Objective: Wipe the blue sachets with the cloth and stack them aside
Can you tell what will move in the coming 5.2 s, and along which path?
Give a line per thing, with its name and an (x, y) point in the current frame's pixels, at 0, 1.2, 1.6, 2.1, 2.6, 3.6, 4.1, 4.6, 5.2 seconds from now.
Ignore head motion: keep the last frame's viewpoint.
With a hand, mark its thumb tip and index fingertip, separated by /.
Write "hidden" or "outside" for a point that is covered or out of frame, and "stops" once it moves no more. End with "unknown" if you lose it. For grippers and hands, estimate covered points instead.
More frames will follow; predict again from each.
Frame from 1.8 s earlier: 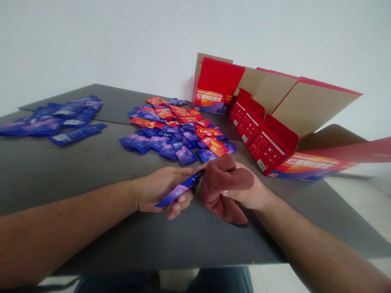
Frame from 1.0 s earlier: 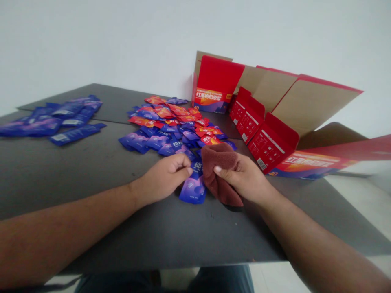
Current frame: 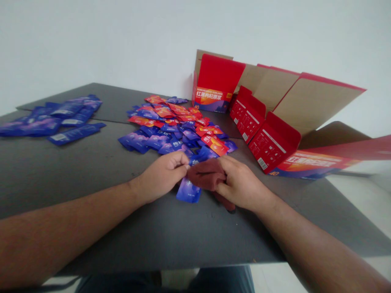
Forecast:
reddish-brown cloth: (207, 176) (201, 188) (204, 182) (207, 176) (203, 183) (203, 182) (204, 180) (204, 181) (200, 190)
blue sachet: (189, 188) (193, 171) (191, 172) (188, 186) (192, 169) (191, 170) (185, 188) (185, 189) (193, 170)
right hand: (216, 182)/(211, 175) (215, 187)/(210, 182) (215, 186)/(211, 180) (216, 183)/(213, 176) (216, 186)/(211, 181) (216, 186)/(212, 181) (216, 185)/(212, 179) (216, 186)/(212, 180) (214, 189)/(210, 184)

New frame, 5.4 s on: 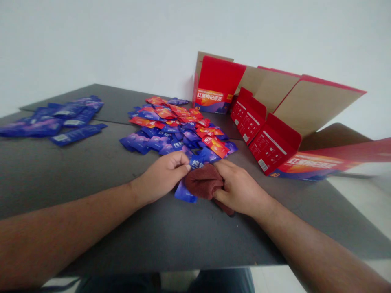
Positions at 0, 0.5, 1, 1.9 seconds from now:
reddish-brown cloth: (204, 182) (202, 187) (204, 181) (196, 184)
blue sachet: (191, 172) (193, 170) (192, 167) (195, 159)
left hand: (190, 166)/(186, 171) (190, 165)/(187, 171) (189, 163)/(186, 169) (190, 158)/(185, 162)
right hand: (217, 187)/(213, 182) (215, 190)/(211, 184) (214, 186)/(210, 180) (206, 188)/(203, 181)

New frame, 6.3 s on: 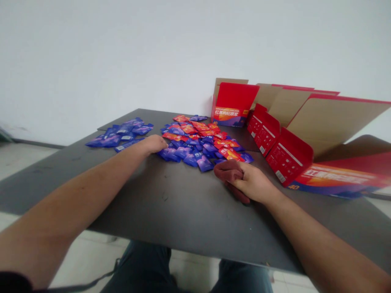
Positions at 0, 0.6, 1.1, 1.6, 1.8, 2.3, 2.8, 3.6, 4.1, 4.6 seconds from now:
reddish-brown cloth: (230, 175) (228, 174) (224, 152) (217, 170) (223, 163) (215, 173) (222, 165) (216, 173) (221, 166) (219, 168)
blue sachet: (167, 153) (159, 150) (211, 168) (208, 181) (209, 177) (206, 184) stops
left hand: (168, 148)/(164, 151) (157, 145)/(154, 147) (210, 160)/(206, 161) (210, 169)/(207, 170) stops
right hand: (232, 178)/(224, 169) (229, 177)/(222, 167) (223, 155)/(222, 148) (225, 172)/(223, 168) (225, 169)/(224, 165) (223, 174)/(223, 171) stops

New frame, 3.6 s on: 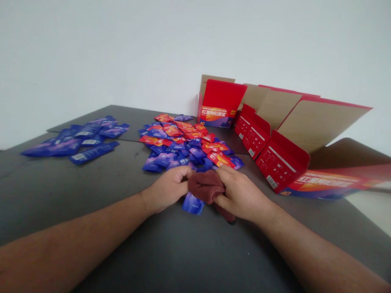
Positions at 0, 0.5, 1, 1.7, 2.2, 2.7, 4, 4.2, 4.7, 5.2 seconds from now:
reddish-brown cloth: (206, 186) (211, 177) (209, 180) (209, 180) (207, 184) (211, 177) (210, 179) (207, 184) (210, 179) (209, 179)

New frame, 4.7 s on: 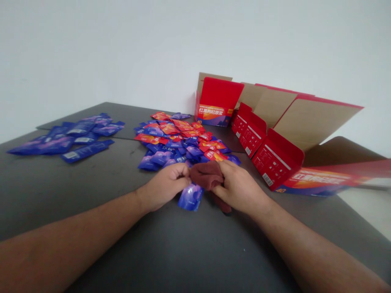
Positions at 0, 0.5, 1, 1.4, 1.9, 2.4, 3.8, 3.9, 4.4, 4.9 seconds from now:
reddish-brown cloth: (207, 177) (206, 178) (203, 184) (204, 182) (208, 176) (203, 186) (209, 176) (210, 174) (207, 177) (203, 185)
right hand: (214, 184)/(212, 177) (213, 185)/(212, 179) (212, 188)/(211, 183) (213, 187)/(211, 181) (213, 184)/(212, 178) (212, 190)/(208, 183) (216, 180)/(211, 170) (215, 179)/(211, 170) (214, 184)/(209, 175) (211, 191)/(210, 186)

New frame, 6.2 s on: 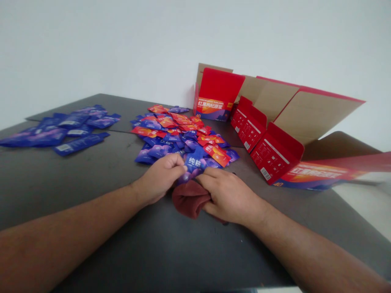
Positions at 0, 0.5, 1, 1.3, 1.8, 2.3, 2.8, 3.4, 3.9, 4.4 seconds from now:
reddish-brown cloth: (191, 199) (198, 182) (192, 198) (194, 191) (197, 185) (196, 186) (194, 191) (193, 195) (198, 183) (196, 186)

